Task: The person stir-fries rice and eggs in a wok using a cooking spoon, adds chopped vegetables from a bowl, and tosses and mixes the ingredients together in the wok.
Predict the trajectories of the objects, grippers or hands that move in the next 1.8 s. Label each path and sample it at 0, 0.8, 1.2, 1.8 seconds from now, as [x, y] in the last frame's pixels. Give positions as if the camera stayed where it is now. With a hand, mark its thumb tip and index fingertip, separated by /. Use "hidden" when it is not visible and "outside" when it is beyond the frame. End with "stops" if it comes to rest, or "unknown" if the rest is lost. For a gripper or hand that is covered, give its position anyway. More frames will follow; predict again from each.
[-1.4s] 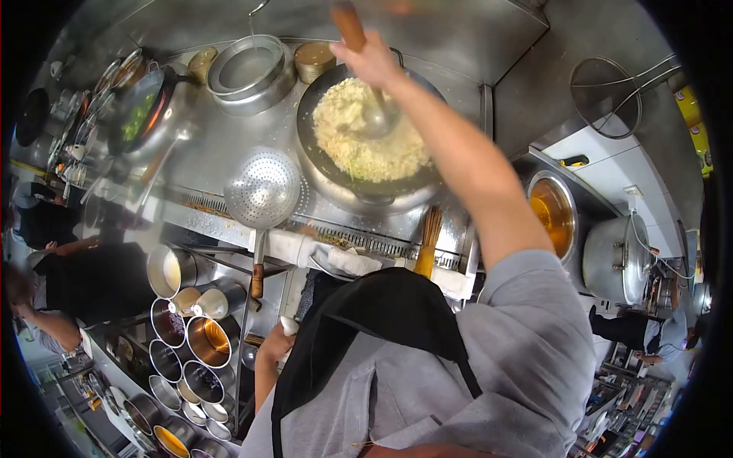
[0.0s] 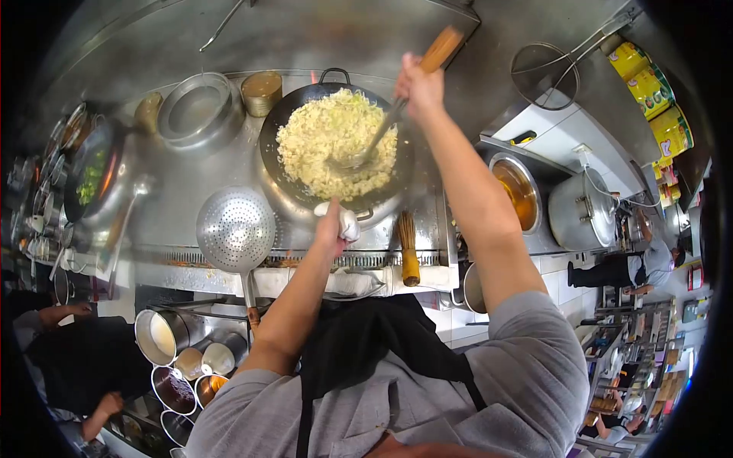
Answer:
black wok: [336, 149] [341, 199] [326, 218] [329, 185]
long metal cooking spoon with wooden handle: [393, 112] [407, 93] [419, 97] [372, 127]
white cloth: [345, 224] [326, 283] [334, 255] [328, 246]
left hand: [338, 204]/[348, 211] [334, 279]/[332, 275] [337, 239]/[338, 238] [333, 240]/[333, 238]
right hand: [405, 55]/[409, 63] [428, 16]/[429, 30] outside [387, 46]/[389, 60]

